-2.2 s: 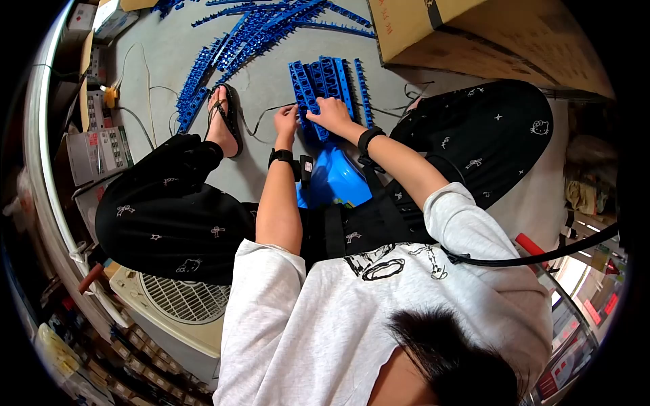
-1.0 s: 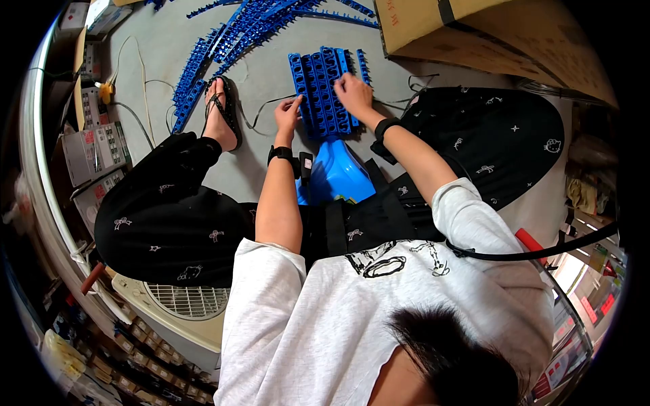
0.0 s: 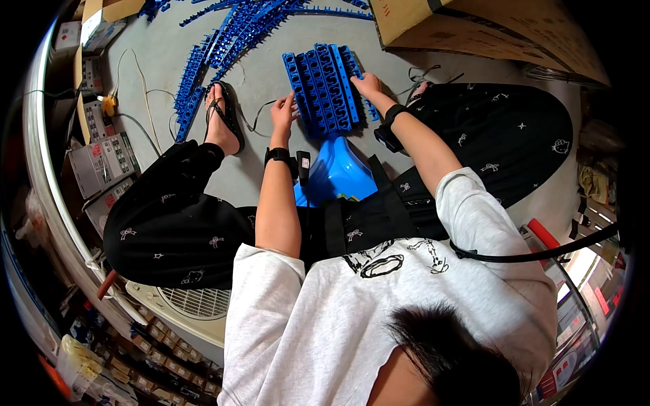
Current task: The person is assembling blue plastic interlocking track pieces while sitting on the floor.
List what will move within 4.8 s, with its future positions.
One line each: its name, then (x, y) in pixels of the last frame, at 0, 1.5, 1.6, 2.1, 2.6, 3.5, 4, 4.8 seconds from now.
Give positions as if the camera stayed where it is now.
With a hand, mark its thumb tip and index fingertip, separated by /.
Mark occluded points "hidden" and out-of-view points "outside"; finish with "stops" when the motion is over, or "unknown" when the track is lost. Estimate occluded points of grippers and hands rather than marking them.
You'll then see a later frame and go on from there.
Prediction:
blue toothed track strip: (361, 77) (361, 73) (360, 71) (372, 67) (363, 73) (367, 68) (362, 69) (359, 71)
light blue track strip: (345, 83) (345, 83) (345, 83) (345, 83) (347, 82) (359, 100) (359, 100) hidden
right hand: (350, 75)/(363, 75) (352, 69)/(360, 72) (351, 68)/(361, 72) (351, 60)/(364, 69) (345, 80)/(356, 80) (355, 71)/(365, 72) (351, 76)/(360, 77) (351, 75)/(358, 75)

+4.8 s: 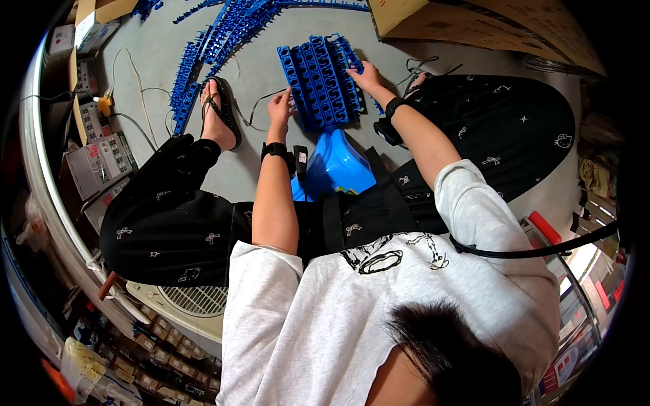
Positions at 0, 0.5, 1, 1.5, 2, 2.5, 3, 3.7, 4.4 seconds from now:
blue toothed track strip: (354, 62) (354, 64) (350, 63) (352, 66) (350, 66) (352, 68) (305, 64) (293, 69) (290, 72)
left hand: (291, 84)/(291, 90) (290, 85)/(291, 91) (290, 85)/(291, 91) (291, 85)/(291, 91) (291, 85)/(291, 90) (291, 85)/(291, 91) (291, 51)/(292, 56) (284, 58)/(283, 66) (288, 64)/(279, 68)
right hand: (346, 67)/(354, 67) (343, 68)/(349, 68) (342, 69)/(348, 66) (343, 70)/(348, 71) (340, 73)/(349, 72) (342, 74)/(351, 76) (304, 73)/(318, 58) (288, 81)/(307, 65) (292, 84)/(310, 69)

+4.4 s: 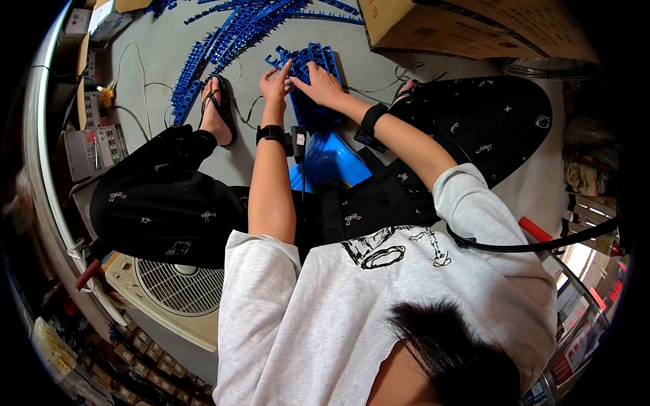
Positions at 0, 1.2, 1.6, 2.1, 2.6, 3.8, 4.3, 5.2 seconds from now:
blue toothed track strip: (294, 69) (294, 73) (296, 75) (311, 68) (341, 73) (334, 75) stops
blue interlocking track piece: hidden hidden hidden hidden hidden outside outside (309, 13)
left hand: (292, 61)/(283, 66) (289, 63)/(289, 66) (286, 64)/(289, 68) (296, 60)/(298, 65) (277, 63)/(277, 66) (284, 77)/(278, 82) (282, 65)/(277, 71) (280, 42)/(282, 46)
right hand: (294, 79)/(312, 68) (299, 80)/(302, 65) (303, 84)/(306, 67) (312, 78)/(324, 70) (338, 71)/(350, 69) (333, 76)/(345, 75) (339, 57)/(353, 58) (327, 25)/(330, 5)

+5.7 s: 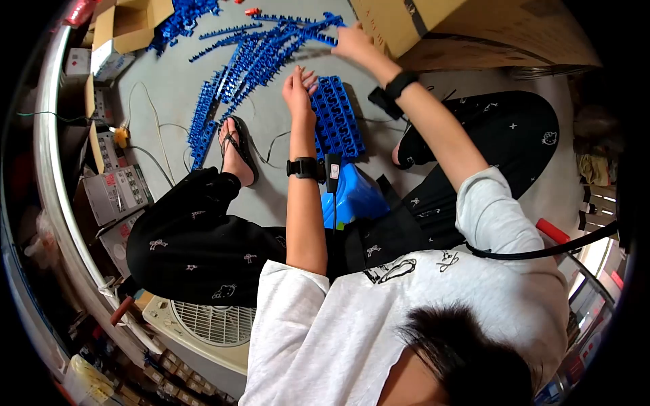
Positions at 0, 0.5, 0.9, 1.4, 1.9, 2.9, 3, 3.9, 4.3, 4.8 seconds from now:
blue interlocking track piece: (321, 32) outside outside (285, 8) (259, 68) (267, 71) (270, 73) (321, 104) (315, 108) (316, 109)
left hand: (295, 64)/(302, 64) (305, 61)/(314, 63) (301, 65)/(312, 67) (300, 69)/(310, 71) (257, 66)/(264, 65) (271, 67)/(271, 68) (275, 69)/(273, 70) (313, 126)/(302, 122) stops
right hand: (334, 48)/(341, 34) (332, 14)/(341, 2) (311, 7)/outside (309, 26)/(314, 17) (287, 73)/(290, 63) (306, 89)/(296, 64) (308, 93)/(300, 67) (323, 120)/(337, 114) (315, 127)/(329, 120) (316, 127)/(330, 121)

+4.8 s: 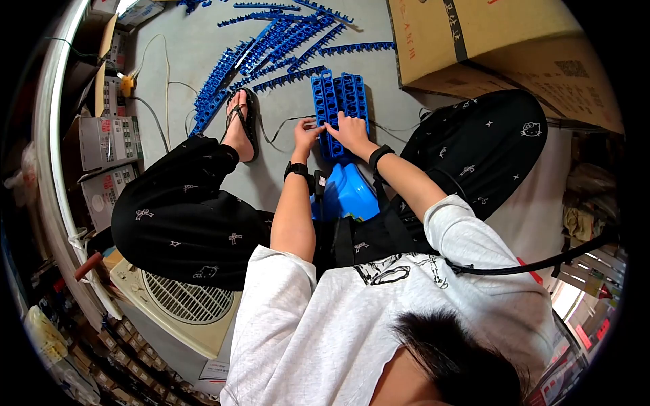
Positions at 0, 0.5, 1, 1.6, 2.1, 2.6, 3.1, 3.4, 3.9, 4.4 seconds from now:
blue toothed plastic strip: (288, 77) (288, 77) (293, 75) (302, 83) (296, 79) (300, 64) (309, 28) outside (349, 24) (333, 15)
blue toothed plastic strip: (356, 48) (356, 48) (352, 46) (355, 42) (360, 41) (363, 21) (445, 47) (438, 63) (390, 27) (372, 16)
left hand: (325, 125)/(315, 117) (323, 116)/(313, 112) (285, 83)/(280, 73) (288, 92)/(279, 89) (287, 98)/(278, 97) outside unknown
right hand: (328, 122)/(343, 119) (334, 100)/(344, 101) (364, 45)/(363, 38) (360, 40)/(362, 32) (367, 41)/(375, 35) (351, 2)/(352, 1) outside outside (385, 20)/(372, 16) (370, 21)/(357, 25)

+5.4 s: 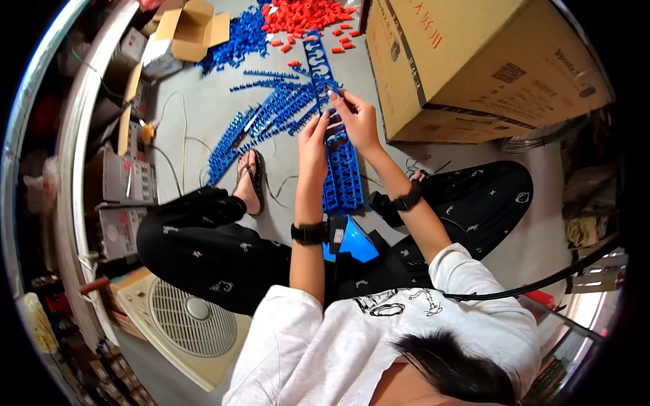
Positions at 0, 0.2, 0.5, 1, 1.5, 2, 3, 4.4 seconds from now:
blue toothed plastic strip: (316, 81) (305, 115) (284, 154) (270, 147) (267, 153) (259, 139) (288, 112) (313, 92)
blue toothed plastic strip: (329, 79) (345, 104) (350, 108) (300, 107) (269, 130) (268, 113) (370, 149) (377, 152)
blue notched plastic strip: hidden hidden hidden (261, 134) (254, 136) (255, 122) (307, 112) (337, 91)
left hand: (324, 113)/(334, 109) (317, 134)/(323, 134) (290, 154)/(297, 156) (277, 150)/(282, 148) (275, 155)/(281, 153) (266, 138)/(270, 136) (307, 126)/(306, 121) (321, 120)/(323, 111)
right hand: (334, 93)/(333, 97) (345, 104)/(344, 111) (347, 107)/(346, 109) (312, 108)/(312, 101) (280, 131)/(282, 122) (268, 122)/(274, 113) (377, 161)/(379, 154) (336, 104)/(336, 107)

